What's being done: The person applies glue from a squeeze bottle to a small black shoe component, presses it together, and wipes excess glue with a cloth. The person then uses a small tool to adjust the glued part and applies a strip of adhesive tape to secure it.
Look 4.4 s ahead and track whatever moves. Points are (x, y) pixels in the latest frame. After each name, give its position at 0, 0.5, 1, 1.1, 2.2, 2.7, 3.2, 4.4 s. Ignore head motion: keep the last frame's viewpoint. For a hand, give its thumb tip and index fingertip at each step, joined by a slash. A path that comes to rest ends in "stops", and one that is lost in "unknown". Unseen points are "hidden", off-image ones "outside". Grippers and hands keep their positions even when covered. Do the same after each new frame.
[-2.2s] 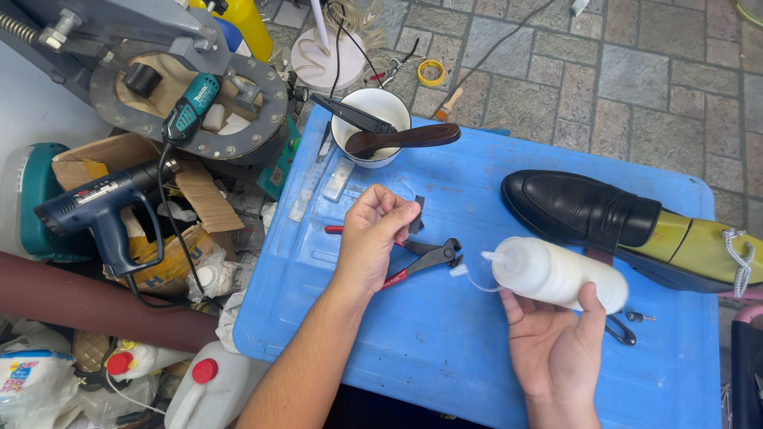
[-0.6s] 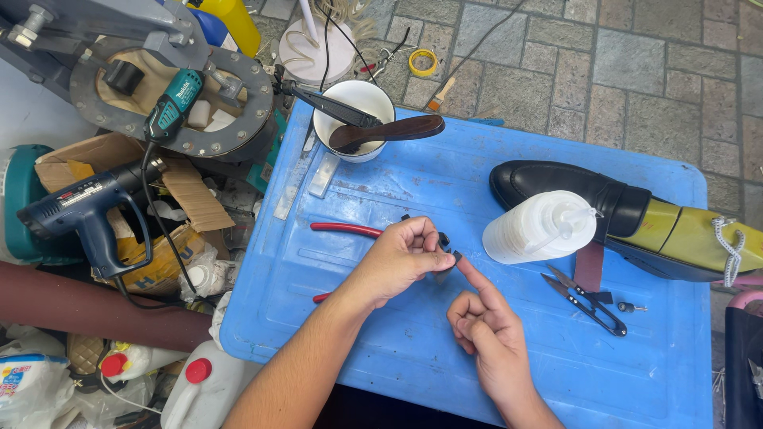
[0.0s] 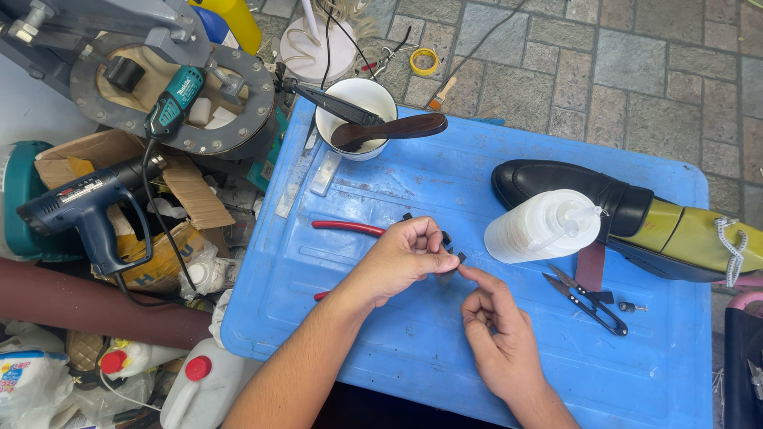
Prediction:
small black strip with blue backing: (454, 262) (449, 282) (447, 283) (446, 284) (483, 331) (480, 317) (498, 299) (517, 317)
left hand: (456, 259)/(433, 252) (458, 275)/(430, 258) (455, 276)/(426, 259) (456, 276)/(426, 259) (492, 335)/(477, 308) (488, 319)/(474, 295) (501, 297)/(504, 288) (518, 320)/(516, 310)
right hand: (469, 318)/(466, 272) (485, 315)/(472, 268) (486, 314)/(470, 270) (486, 317)/(469, 272) (535, 372)/(506, 330) (534, 360)/(504, 324) (535, 390)/(520, 339) (525, 333)/(530, 307)

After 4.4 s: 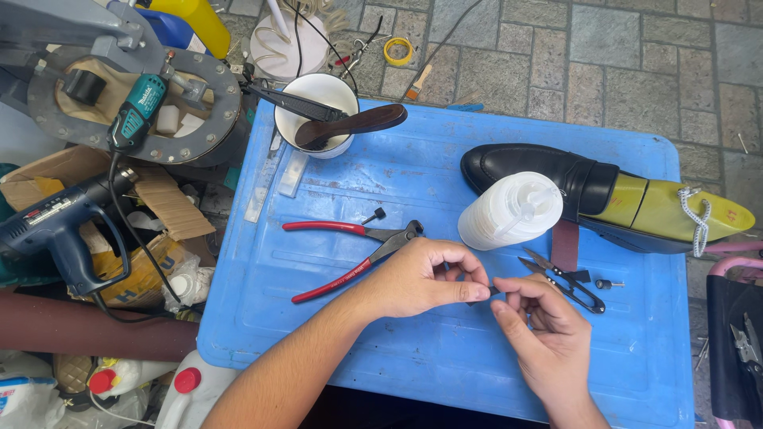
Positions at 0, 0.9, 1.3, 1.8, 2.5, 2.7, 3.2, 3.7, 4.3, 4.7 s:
small black strip with blue backing: (486, 294) (483, 280) (485, 277) (487, 282) (493, 280) (493, 280) (487, 272) (473, 302) (473, 295) (448, 273)
left hand: (485, 297)/(485, 288) (484, 282)/(483, 278) (483, 273)/(481, 265) (488, 278)/(485, 272) (489, 290)/(483, 279) (489, 291)/(482, 282) (486, 280)/(476, 275) (452, 298)/(462, 294) (455, 288)/(458, 275) (454, 267)/(453, 268)
right hand: (496, 310)/(499, 284) (509, 313)/(505, 287) (510, 297)/(487, 296) (499, 297)/(486, 299) (496, 298)/(489, 292) (496, 296)/(490, 292) (509, 293)/(490, 291) (506, 288)/(483, 294) (485, 296)/(482, 297) (484, 276)/(506, 253)

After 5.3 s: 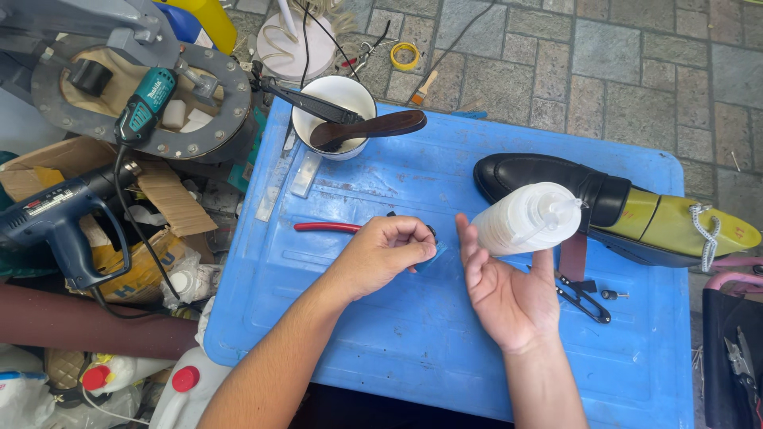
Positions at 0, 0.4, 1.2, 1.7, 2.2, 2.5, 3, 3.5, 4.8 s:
white squeeze glue bottle: (526, 219) (556, 247) (607, 247) (605, 248) (609, 245) (603, 248) (571, 279) (509, 208) (486, 175)
small black strip with blue backing: (429, 256) (426, 274) (457, 274) (453, 277) (455, 277) (451, 275) (438, 264) (408, 242) (411, 231)
left hand: (435, 249)/(433, 253) (432, 263)/(433, 268) (460, 267)/(462, 270) (460, 271)/(461, 273) (462, 270)/(463, 272) (456, 265)/(456, 270) (441, 259)/(439, 263) (415, 230)/(414, 236) (410, 224)/(409, 232)
right hand: (552, 227)/(473, 221) (604, 264)/(553, 210) (598, 273)/(625, 215) (595, 271)/(622, 217) (597, 269)/(624, 214) (594, 270)/(618, 220) (605, 288)/(576, 251) (551, 220)/(501, 199) (472, 208)/(513, 155)

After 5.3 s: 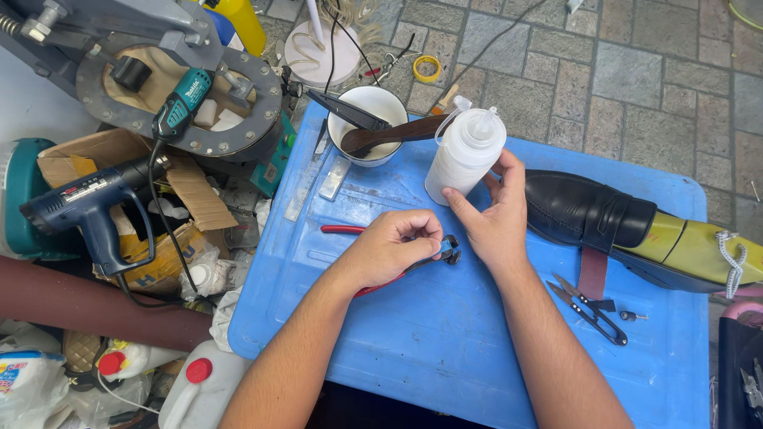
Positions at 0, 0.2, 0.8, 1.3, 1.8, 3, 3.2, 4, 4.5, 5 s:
small black strip with blue backing: (439, 250) (447, 256) (453, 297) (458, 294) (460, 292) (460, 291) (462, 290) (462, 289) (469, 285) (487, 266)
left hand: (439, 245)/(433, 250) (446, 253)/(440, 260) (462, 287)/(457, 297) (461, 285)/(458, 294) (462, 283)/(460, 291) (464, 280)/(464, 288) (464, 281)/(464, 289) (463, 280)/(463, 289) (471, 278)/(469, 284) (481, 271)/(478, 267)
right hand: (444, 193)/(491, 147) (477, 230)/(501, 189) (497, 312)/(474, 294) (503, 311)/(478, 291) (504, 310)/(481, 293) (505, 313)/(482, 298) (510, 312)/(492, 285) (494, 321)/(480, 283) (499, 319)/(487, 288) (515, 356)/(531, 318)

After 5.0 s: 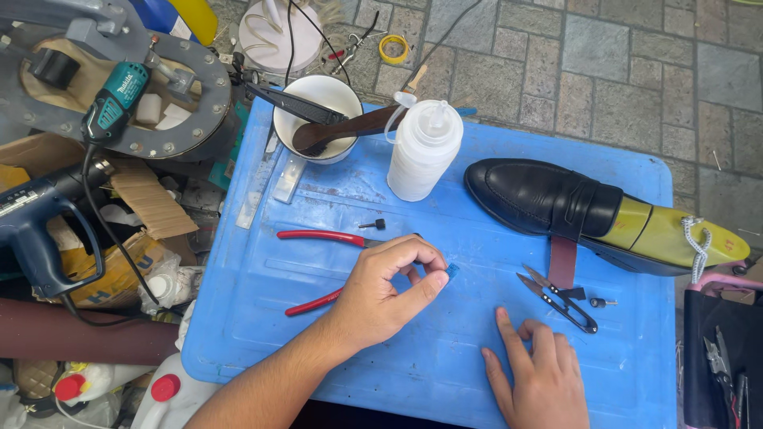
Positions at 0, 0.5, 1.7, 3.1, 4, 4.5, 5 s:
small black strip with blue backing: (449, 273) (456, 286) (450, 269) (458, 304) (445, 280) (454, 284) (471, 294)
left hand: (443, 279)/(441, 274) (450, 296)/(447, 285) (449, 281)/(447, 272) (459, 289)/(445, 269) (444, 263)/(428, 253) (456, 282)/(442, 270) (458, 286)/(443, 270)
right hand: (487, 354)/(502, 315) (488, 352)/(505, 341) (488, 292)/(488, 315) (463, 296)/(467, 300) (478, 272)/(471, 291) (458, 291)/(460, 282) (453, 299)/(445, 288)

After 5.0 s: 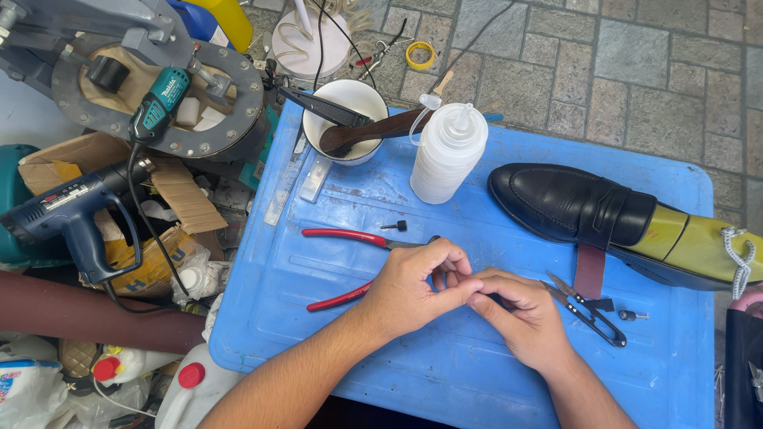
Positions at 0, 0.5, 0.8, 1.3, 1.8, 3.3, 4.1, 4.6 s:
small black strip with blue backing: (491, 298) (470, 297) (498, 279) (499, 281) (497, 276) (496, 294) stops
left hand: (478, 288)/(464, 271) (478, 286)/(464, 269) (477, 306)/(486, 287) (491, 304)/(494, 289) (483, 277)/(485, 269) (485, 303)/(489, 285) stops
right hand: (473, 303)/(465, 290) (478, 296)/(474, 289) (508, 273)/(511, 280) (507, 270)/(515, 281) (509, 284)/(511, 267) (495, 309)/(503, 285) (494, 309)/(502, 288) (490, 312)/(500, 294)

